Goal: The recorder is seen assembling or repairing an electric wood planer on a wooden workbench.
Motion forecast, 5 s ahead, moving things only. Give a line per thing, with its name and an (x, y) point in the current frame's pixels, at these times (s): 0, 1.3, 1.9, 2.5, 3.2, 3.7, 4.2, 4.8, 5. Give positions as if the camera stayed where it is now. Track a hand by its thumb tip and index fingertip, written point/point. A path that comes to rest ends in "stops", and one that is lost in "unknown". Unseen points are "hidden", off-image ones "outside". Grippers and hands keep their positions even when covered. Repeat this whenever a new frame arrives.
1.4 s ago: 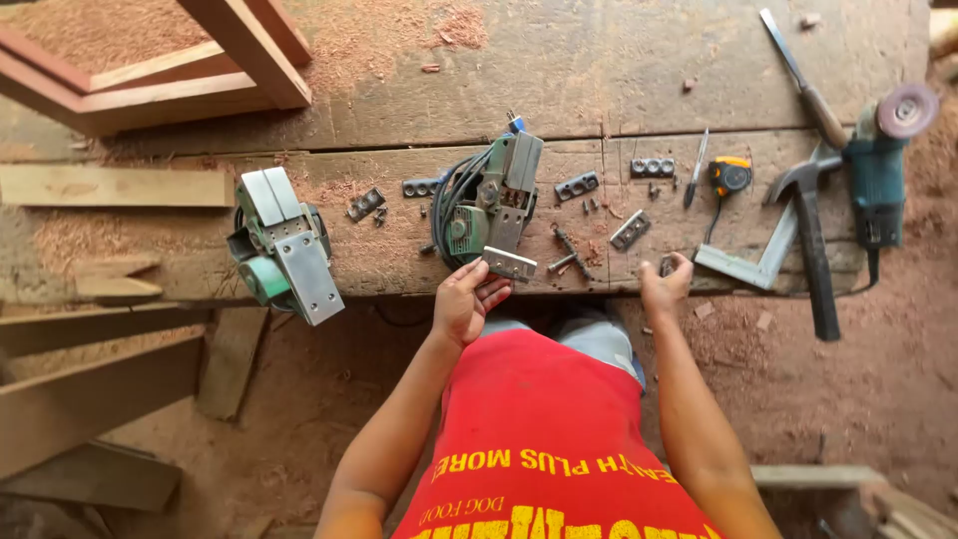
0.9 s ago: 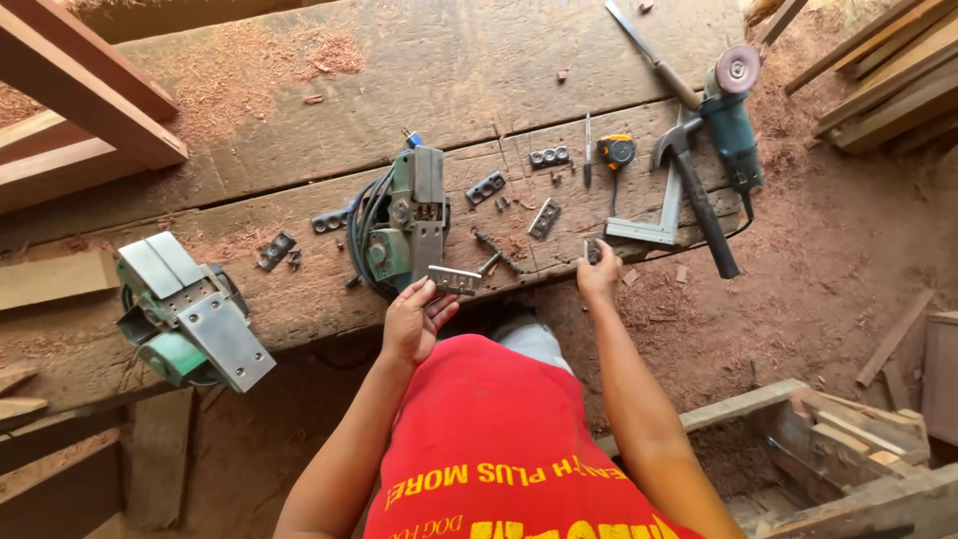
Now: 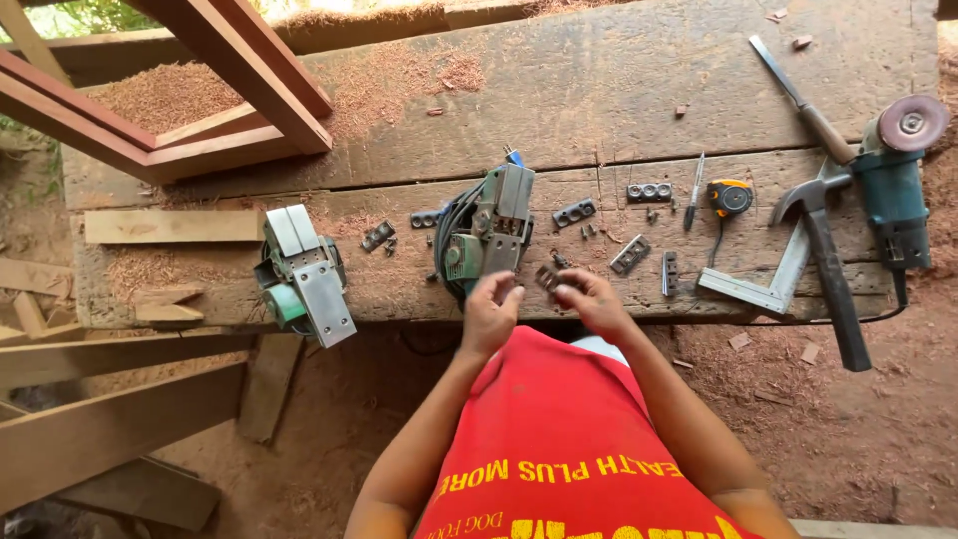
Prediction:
green electric planer with black cord and blue plug: (493, 229) (511, 269) stops
slotted steel planer blade: (551, 284) (512, 258) (507, 250) (506, 253) (524, 228) (511, 258) stops
left hand: (516, 288)/(518, 280) (490, 292)/(491, 273) (494, 293)/(493, 275) (493, 293)/(493, 275) (493, 296)/(493, 276) (497, 299)/(494, 275) stops
right hand: (556, 294)/(547, 284) (523, 263)/(514, 256) (515, 249)/(509, 242) (517, 253)/(513, 244) (533, 235)/(527, 228) (519, 256)/(514, 250) stops

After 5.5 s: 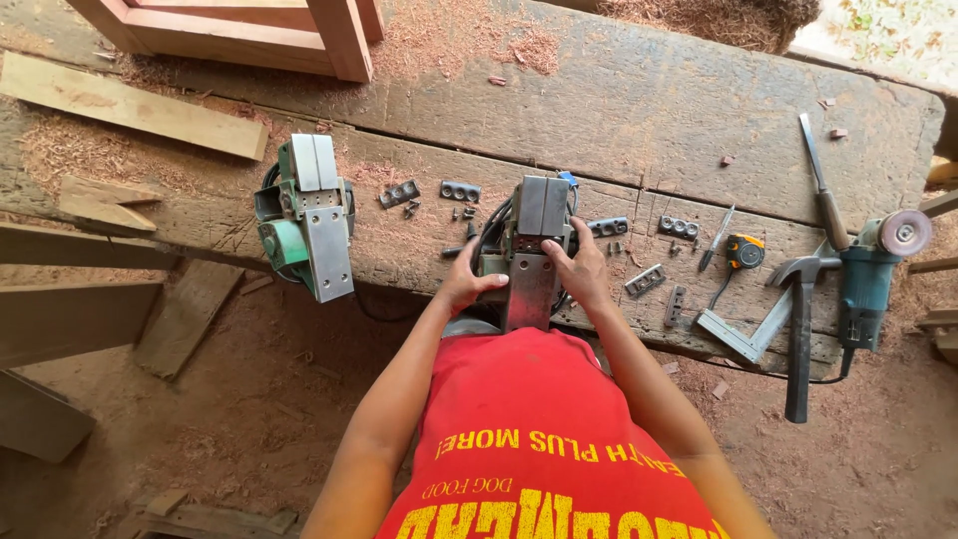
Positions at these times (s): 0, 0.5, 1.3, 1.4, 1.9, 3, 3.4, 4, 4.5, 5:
three-hole blade clamp plate: (606, 228) (606, 228) (606, 228) (606, 228) (606, 228) (608, 226) (608, 224) (530, 235) (528, 243) (528, 248)
left hand: (506, 277)/(494, 244) (521, 242)/(507, 213) (520, 242)/(507, 212) (522, 241)/(508, 211) (526, 244)/(497, 205) (517, 239)/(490, 204) (507, 226)/(489, 205) (518, 240)/(490, 205) (515, 247)/(491, 207) (504, 236)/(493, 208)
right hand: (546, 241)/(584, 212) (554, 238)/(567, 216) (551, 241)/(567, 219) (551, 242)/(568, 220) (566, 238)/(563, 218) (623, 230)/(621, 221) (627, 237)/(628, 231) (544, 250)/(548, 239) stops

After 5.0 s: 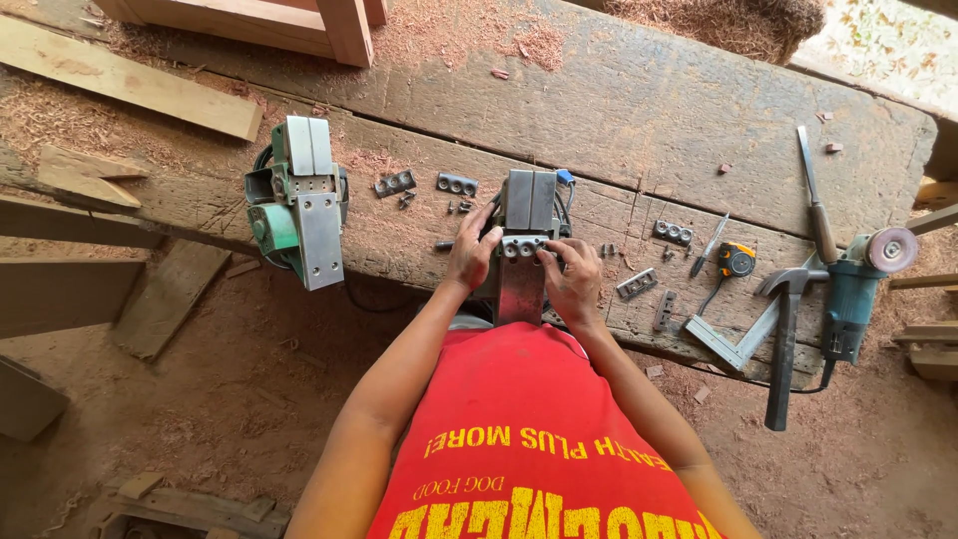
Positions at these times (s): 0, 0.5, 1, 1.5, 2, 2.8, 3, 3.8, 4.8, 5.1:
small dark bolt: (612, 250) (612, 250) (612, 250) (612, 250) (612, 250) (612, 250) (612, 250) (611, 245) (535, 233) (536, 233)
left hand: (500, 233)/(489, 204) (494, 230)/(486, 205) (532, 263)/(521, 259) (513, 246)/(508, 217) (512, 241)/(509, 231) stops
right hand: (541, 251)/(547, 244) (548, 253)/(554, 242) (543, 251)/(544, 239) (538, 235)/(531, 223) (546, 253)/(547, 237) (548, 242)/(553, 237) (547, 242)/(551, 234) (614, 252)/(618, 242) (546, 238)/(544, 229) (537, 238)/(539, 230)

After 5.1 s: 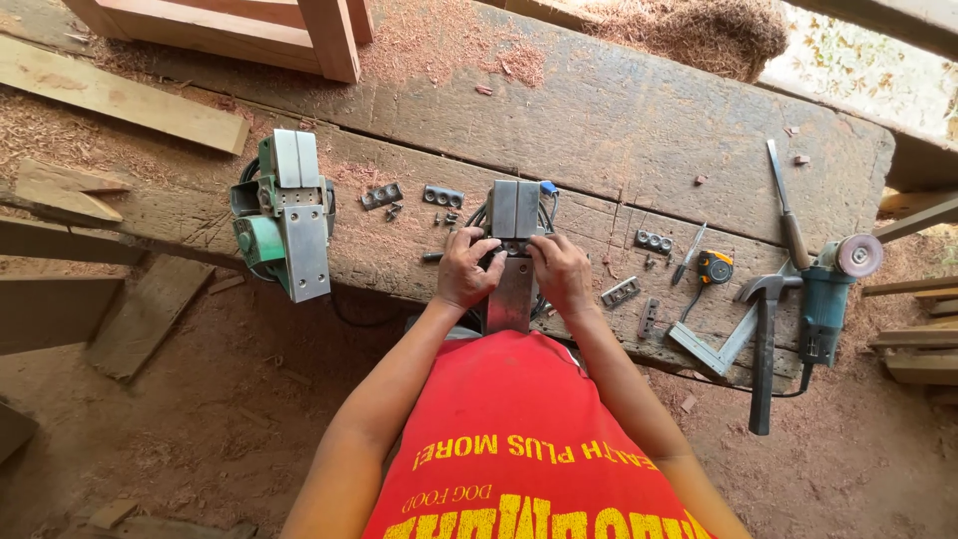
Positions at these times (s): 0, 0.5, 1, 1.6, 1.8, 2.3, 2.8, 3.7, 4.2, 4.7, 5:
right hand: (526, 251)/(528, 244) (531, 259)/(526, 248) (527, 253)/(527, 245) (520, 251)/(531, 246) (521, 250)/(527, 238) (523, 248)/(531, 241) (528, 249)/(529, 237) (526, 252)/(535, 241) (525, 259)/(532, 241) (592, 252)/(599, 246) (584, 264)/(588, 258)

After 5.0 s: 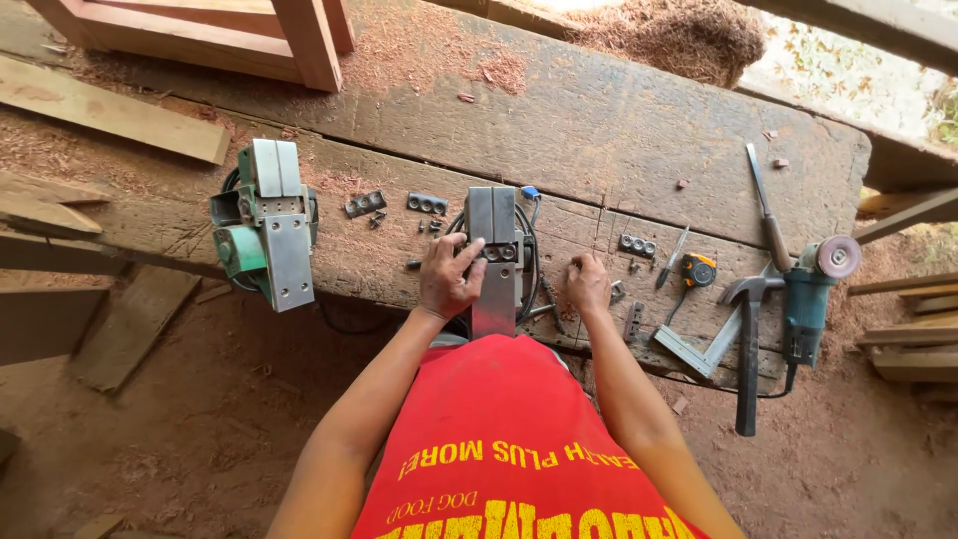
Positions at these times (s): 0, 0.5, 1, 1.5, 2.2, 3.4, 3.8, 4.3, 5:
small dark bolt: (573, 264) (509, 247) (496, 249) stops
right hand: (570, 265)/(574, 259) (520, 246)/(515, 238) (505, 251)/(503, 245) (503, 255)/(493, 245) (499, 259)/(495, 244) (499, 247)/(501, 238) (498, 250)/(499, 239) (500, 253)/(503, 234) (495, 253)/(504, 247)

